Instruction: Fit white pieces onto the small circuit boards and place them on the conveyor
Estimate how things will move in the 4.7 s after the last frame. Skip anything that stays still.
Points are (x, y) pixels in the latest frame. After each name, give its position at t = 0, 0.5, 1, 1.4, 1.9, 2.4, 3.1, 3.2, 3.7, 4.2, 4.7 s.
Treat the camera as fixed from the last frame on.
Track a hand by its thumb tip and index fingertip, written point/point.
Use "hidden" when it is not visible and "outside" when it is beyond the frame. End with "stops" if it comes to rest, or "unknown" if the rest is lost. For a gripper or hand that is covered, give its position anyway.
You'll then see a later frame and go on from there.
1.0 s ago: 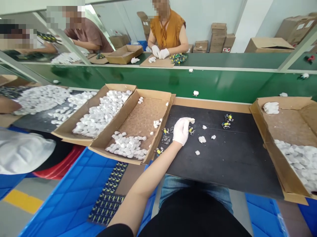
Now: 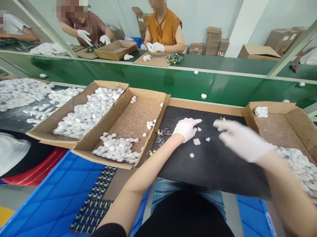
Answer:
small white piece: (199, 129) (202, 127) (206, 127) (203, 129) (205, 127) (205, 128) (206, 128) (206, 128) (207, 129) (207, 130) (206, 132)
soft white piece: (187, 125) (187, 125) (187, 125) (187, 125) (187, 125) (187, 125) (187, 125) (187, 125) (196, 128) (201, 134) (200, 136)
left hand: (195, 129)/(202, 123) (200, 127)/(199, 127) (204, 129)/(207, 124) (202, 131)/(200, 130) (201, 129)/(203, 125) (201, 130)/(199, 129) (186, 126)/(191, 118) (186, 126)/(189, 120) (198, 124)/(199, 123) (206, 134)/(204, 130) (206, 134)/(202, 133)
right hand: (211, 135)/(212, 131) (202, 126)/(202, 125) (207, 126)/(204, 128) (206, 129)/(203, 128) (205, 131)/(206, 128) (206, 132)/(205, 127) (208, 132)/(204, 129) (208, 132)/(204, 129) (207, 130)/(206, 128) (212, 128)/(208, 129) (207, 132)/(206, 129)

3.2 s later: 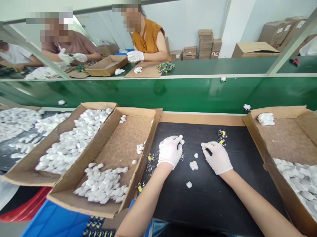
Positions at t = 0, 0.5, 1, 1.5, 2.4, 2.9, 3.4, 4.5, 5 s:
small white piece: (203, 145) (202, 152) (202, 154) (201, 156) hidden hidden hidden hidden hidden
soft white piece: (182, 142) (192, 146) (197, 155) (197, 157) (202, 155) (195, 158) (191, 164) (204, 188) (206, 170)
left hand: (180, 145)/(183, 137) (191, 146)/(193, 145) (202, 159)/(199, 154) (202, 158)/(197, 157) (190, 154)/(189, 144) (173, 160)/(174, 156) (185, 165)/(185, 169) (207, 223)/(210, 223) (195, 203)/(193, 155)
right hand: (205, 150)/(200, 146) (202, 153)/(201, 150) (206, 156)/(202, 154) (202, 159)/(201, 153) (207, 150)/(199, 144) (199, 158)/(193, 154) (195, 166)/(189, 155) (197, 190)/(198, 196) (195, 169)/(194, 173)

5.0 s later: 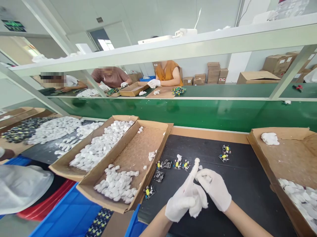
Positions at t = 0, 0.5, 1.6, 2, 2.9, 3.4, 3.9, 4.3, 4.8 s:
small black circuit board: (167, 164) (167, 164) (167, 164) (167, 164) (189, 155) (203, 149) (208, 159) (209, 160) (212, 165)
soft white piece: (207, 178) hidden hidden hidden (197, 174) (210, 162) hidden hidden hidden
left hand: (195, 201)/(196, 165) (204, 192)/(198, 163) (194, 225)/outside (192, 229)/outside (167, 168)/(172, 158) (202, 156)/(201, 147) (208, 166)/(205, 155) (206, 166)/(207, 163) (211, 172)/(212, 159)
right hand: (197, 176)/(197, 182) (197, 183)/(199, 190) (193, 203)/(198, 218) (193, 204)/(200, 212) (200, 169)/(195, 162) (214, 159)/(209, 154) (213, 164)/(209, 156) (214, 160)/(208, 156) (210, 166)/(209, 162)

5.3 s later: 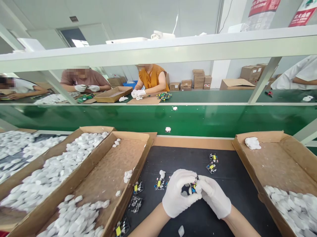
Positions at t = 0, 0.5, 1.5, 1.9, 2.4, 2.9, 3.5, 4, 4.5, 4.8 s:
soft white piece: hidden (197, 190) hidden hidden (195, 186) (195, 186) (192, 189) (192, 190) (191, 189) (191, 193)
left hand: (198, 189)/(196, 182) (200, 195)/(200, 178) (201, 194)/(202, 182) (201, 196)/(199, 182) (197, 189)/(199, 179) (198, 190)/(199, 179) (198, 193)/(197, 179) (202, 195)/(197, 180) (197, 205)/(199, 180) (203, 206)/(200, 180)
right hand: (197, 180)/(199, 191) (197, 181)/(198, 195) (194, 185)/(196, 192) (190, 191)/(193, 190) (189, 189)/(189, 186) (190, 190)/(190, 188) (193, 185)/(187, 188) (193, 185)/(187, 192) (195, 188)/(187, 191) (194, 188)/(189, 199)

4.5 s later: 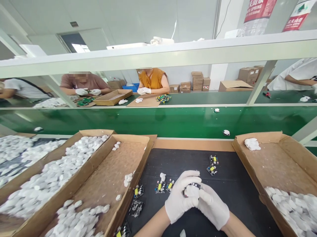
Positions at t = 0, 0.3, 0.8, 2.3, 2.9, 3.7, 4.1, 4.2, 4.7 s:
small black circuit board: (193, 189) (192, 192) (191, 187) (191, 187) (189, 191) (191, 191) (201, 190) (195, 168) hidden
soft white piece: (192, 192) (192, 196) (191, 190) (191, 189) (191, 192) (192, 193) (197, 170) (198, 166) hidden
left hand: (198, 208)/(200, 182) (204, 208)/(200, 182) (200, 200)/(198, 177) (198, 195)/(200, 178) (197, 192)/(200, 179) (196, 190)/(199, 177) (197, 180)/(198, 171) (194, 164)/(192, 160) (192, 137)/(191, 133)
right hand: (196, 191)/(188, 193) (195, 191)/(190, 202) (195, 185)/(189, 195) (189, 188)/(196, 196) (189, 198)/(196, 195) (189, 191)/(192, 195) (198, 179)/(194, 179) (206, 172)/(198, 169) (194, 187)/(192, 194)

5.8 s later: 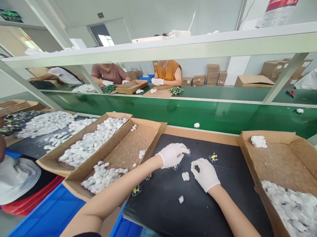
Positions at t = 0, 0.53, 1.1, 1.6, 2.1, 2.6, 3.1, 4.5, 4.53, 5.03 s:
clump of white pieces: (186, 176) (186, 172) (190, 170) (189, 170) (186, 168) (192, 179) (191, 177) (183, 187) stops
left hand: (182, 157)/(190, 156) (184, 173)/(187, 172) (191, 173)/(187, 172) (186, 169)/(183, 165) (186, 170)/(184, 167) (183, 174)/(187, 172) (189, 178)/(189, 178) (169, 155)/(171, 151) (170, 155)/(171, 152) (169, 158)/(169, 156)
right hand: (195, 168)/(191, 167) (188, 177)/(186, 167) (192, 166)/(192, 166) (191, 168)/(192, 165) (191, 174)/(187, 165) (197, 166)/(193, 162) (198, 169)/(191, 167) (193, 171)/(187, 172) stops

